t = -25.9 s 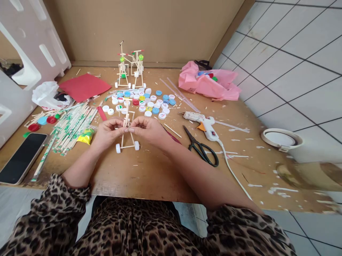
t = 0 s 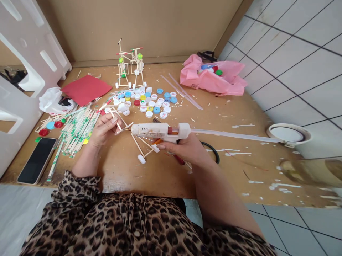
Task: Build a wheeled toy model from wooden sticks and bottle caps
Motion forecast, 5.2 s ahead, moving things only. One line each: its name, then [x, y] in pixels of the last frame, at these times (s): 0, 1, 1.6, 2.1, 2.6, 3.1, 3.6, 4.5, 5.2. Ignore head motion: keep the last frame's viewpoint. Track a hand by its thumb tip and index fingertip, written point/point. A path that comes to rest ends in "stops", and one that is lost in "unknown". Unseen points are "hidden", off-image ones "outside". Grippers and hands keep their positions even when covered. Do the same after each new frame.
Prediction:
right hand: [152, 144]/[154, 140] [152, 143]/[158, 142] [153, 143]/[158, 142] [153, 144]/[158, 141] [153, 144]/[158, 142] [153, 144]/[159, 142] [154, 145]/[161, 143] stops

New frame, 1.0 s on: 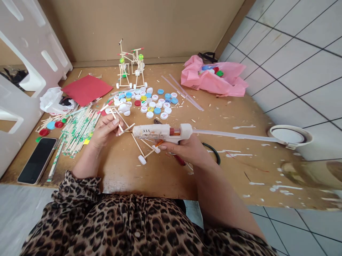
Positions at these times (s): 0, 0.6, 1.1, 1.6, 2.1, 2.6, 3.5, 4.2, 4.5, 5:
left hand: [122, 119]/[120, 126] [121, 120]/[121, 126] [120, 120]/[122, 127] [120, 120]/[122, 126] [120, 120]/[122, 127] [121, 120]/[121, 127] [121, 120]/[122, 127] [121, 120]/[121, 127] [121, 120]/[123, 126] [118, 107]/[118, 116]
right hand: [154, 144]/[159, 143] [154, 144]/[159, 143] [155, 145]/[159, 142] [154, 145]/[159, 142] [154, 145]/[160, 143] [155, 146]/[162, 144] [155, 144]/[162, 143] [155, 145]/[163, 144] [156, 144]/[162, 142] [157, 138]/[158, 137]

